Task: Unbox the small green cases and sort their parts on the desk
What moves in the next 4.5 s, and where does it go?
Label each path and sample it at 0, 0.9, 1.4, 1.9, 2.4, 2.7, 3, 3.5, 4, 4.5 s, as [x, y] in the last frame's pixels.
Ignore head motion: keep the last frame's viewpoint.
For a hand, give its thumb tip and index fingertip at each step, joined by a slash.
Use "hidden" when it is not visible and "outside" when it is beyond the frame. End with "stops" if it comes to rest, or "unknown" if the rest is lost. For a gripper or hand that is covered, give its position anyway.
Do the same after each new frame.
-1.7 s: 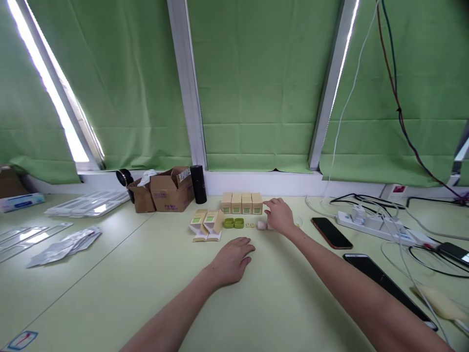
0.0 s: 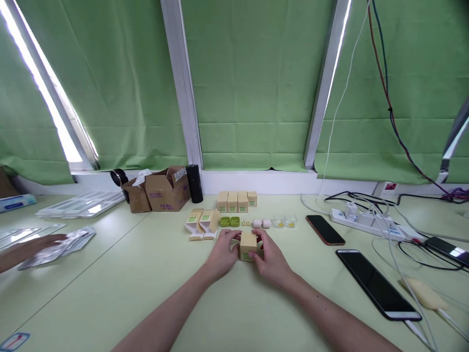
small tan carton with green label: [248, 245] [250, 244] [247, 242] [247, 242] [246, 240] [248, 236] [248, 234] [252, 235] stops
left hand: [237, 245]/[243, 235] [232, 245]/[238, 245] [235, 252]/[239, 229] [245, 254]/[240, 233] [246, 247]/[241, 231] [246, 244]/[244, 229] [245, 244]/[251, 241] [248, 244]/[251, 238] [249, 248]/[252, 234] [245, 248]/[251, 237]
right hand: [253, 254]/[252, 233] [265, 241]/[261, 232] [265, 242]/[259, 229] [266, 240]/[262, 229] [265, 237]/[263, 228] [260, 240]/[262, 226] [259, 249]/[261, 229] [258, 247]/[261, 228] [259, 244]/[263, 226] [266, 234]/[267, 225]

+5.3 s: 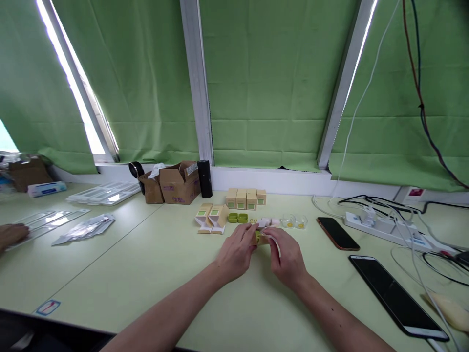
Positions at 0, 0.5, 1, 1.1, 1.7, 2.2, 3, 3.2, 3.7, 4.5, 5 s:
small tan carton with green label: [259, 236] [258, 233] [258, 234] [258, 235] [259, 241] [257, 237] [248, 218] [247, 217] [246, 222] [257, 231] [266, 224]
green case lid: [259, 238] [257, 234] [256, 234] [257, 235] [265, 242] [264, 236] [274, 236] [272, 238] [270, 241] [271, 245] [271, 245]
left hand: [252, 246]/[259, 224] [250, 243]/[255, 221] [249, 243]/[253, 220] [251, 244]/[255, 222] [257, 250]/[263, 230] [252, 245]/[259, 226] [243, 229]/[241, 209] [243, 228]/[238, 208] [241, 221]/[237, 210] [247, 226]/[252, 223] [254, 239]/[257, 219]
right hand: [272, 242]/[262, 233] [274, 237]/[268, 231] [271, 239]/[266, 233] [270, 239]/[265, 235] [265, 240]/[266, 244] [269, 231]/[270, 236] [277, 226]/[279, 232] [274, 229]/[275, 235] [271, 235]/[271, 239] [262, 239]/[259, 232] [271, 229]/[268, 231]

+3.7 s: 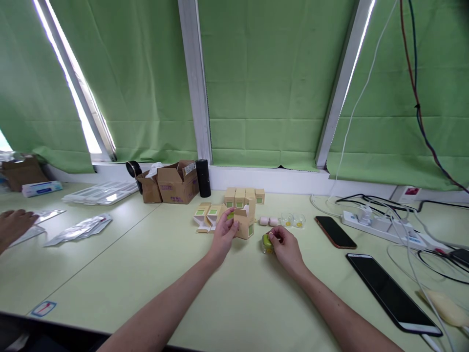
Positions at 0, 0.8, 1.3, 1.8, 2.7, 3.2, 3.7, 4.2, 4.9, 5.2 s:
small tan carton with green label: [244, 221] [255, 230] [264, 223] [262, 223] [261, 226] [262, 225] [261, 226] [263, 227] [264, 229] [260, 223]
left hand: [239, 221]/[235, 209] [246, 225]/[250, 222] [252, 237]/[255, 218] [254, 239]/[255, 220] [253, 245]/[254, 221] [249, 236]/[254, 223] [257, 240]/[252, 224] [256, 239]/[254, 225] [256, 234]/[257, 229] [252, 231]/[247, 230]
right hand: [269, 233]/[269, 238] [260, 237]/[257, 231] [269, 228]/[266, 230] [265, 230]/[264, 228] [267, 229]/[264, 229] [269, 227]/[268, 226] [266, 230]/[264, 227] [270, 227]/[267, 223] stops

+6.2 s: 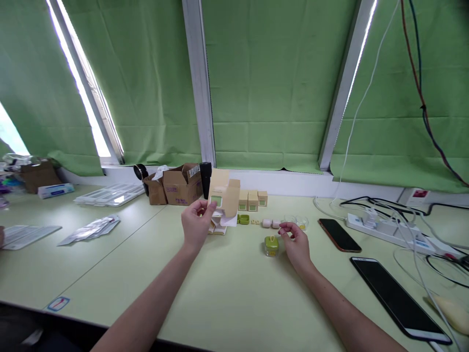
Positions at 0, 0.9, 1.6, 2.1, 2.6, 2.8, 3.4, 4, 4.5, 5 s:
small tan carton with green label: [223, 198] [211, 247] [216, 242] stops
green case lid: [271, 242] [271, 242] [271, 242] [272, 241] [265, 230] [265, 230] [269, 228] [266, 230] [263, 230] [265, 234]
clear plastic case body: [271, 250] [271, 250] [271, 250] [272, 249] [266, 237] [268, 235] [275, 230] [272, 235] [269, 233] [270, 237]
left hand: [215, 203]/[213, 209] [204, 243]/[195, 254] [228, 239]/[229, 239] [272, 253]/[272, 235] [262, 232]/[259, 225] [262, 230]/[260, 226] [258, 228]/[264, 228] [260, 227]/[261, 226] [259, 228]/[258, 229] [259, 229]/[258, 233]
right hand: [281, 228]/[280, 227] [278, 232]/[277, 229] [282, 225]/[279, 235] [279, 226]/[278, 233] [270, 232]/[268, 228] [270, 233]/[266, 229] [280, 225]/[268, 229] [274, 233]/[273, 224] [265, 241]/[272, 222] [264, 243]/[269, 223]

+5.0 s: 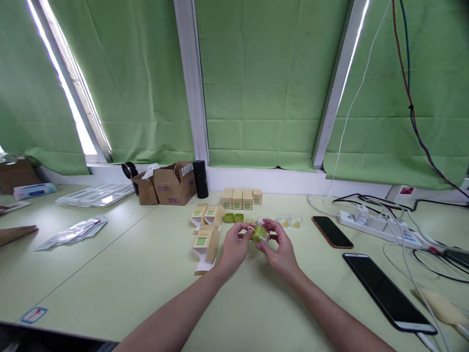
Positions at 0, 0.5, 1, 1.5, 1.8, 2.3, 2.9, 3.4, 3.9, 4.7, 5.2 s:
green case lid: [259, 234] [259, 234] [258, 235] [257, 235] [257, 235] [256, 234] [242, 226] [243, 225] [244, 227] [245, 227] [249, 235]
clear plastic case body: [264, 237] [264, 238] [263, 239] [262, 238] [262, 239] [262, 238] [264, 233] [289, 221] [299, 228] stops
pale pink-white insert: hidden hidden hidden hidden hidden hidden [249, 227] [249, 227] [251, 229] [252, 229] [256, 237]
left hand: [253, 228]/[252, 232] [255, 229]/[253, 233] [254, 228]/[252, 233] [253, 228]/[250, 233] [253, 228]/[251, 233] [251, 226]/[248, 232] [238, 217]/[236, 225] [239, 218]/[236, 226] [241, 219]/[238, 226] [244, 220]/[240, 228] [248, 230]/[243, 236]
right hand: [258, 243]/[263, 222] [258, 242]/[265, 222] [258, 242]/[264, 223] [257, 242]/[263, 224] [258, 242]/[263, 224] [259, 242]/[263, 224] [265, 244]/[266, 222] [297, 230]/[287, 213] [309, 235]/[302, 223] [307, 228]/[298, 213] [262, 242]/[252, 233]

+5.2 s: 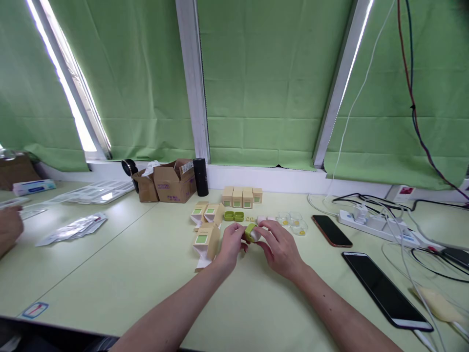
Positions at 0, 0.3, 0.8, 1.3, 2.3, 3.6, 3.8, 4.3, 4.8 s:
green case lid: [249, 233] [252, 234] [267, 225] [262, 227] [257, 233] [255, 232] [256, 231] [257, 229] [253, 226]
pale pink-white insert: [256, 235] [257, 236] [272, 228] [268, 228] [262, 233] [261, 233] [262, 232] [264, 230] [278, 220]
left hand: [248, 228]/[243, 234] [251, 227]/[245, 235] [245, 221]/[244, 233] [250, 223]/[248, 221] [258, 231]/[261, 226] [257, 231]/[265, 231] [257, 232]/[262, 227] [263, 235]/[261, 225] [255, 227]/[251, 218]
right hand: [262, 240]/[252, 231] [263, 241]/[255, 232] [273, 225]/[268, 226] [265, 231]/[267, 225] [265, 239]/[258, 225] [263, 238]/[257, 229] [263, 237]/[259, 228] [263, 232]/[261, 227] [283, 217]/[279, 219]

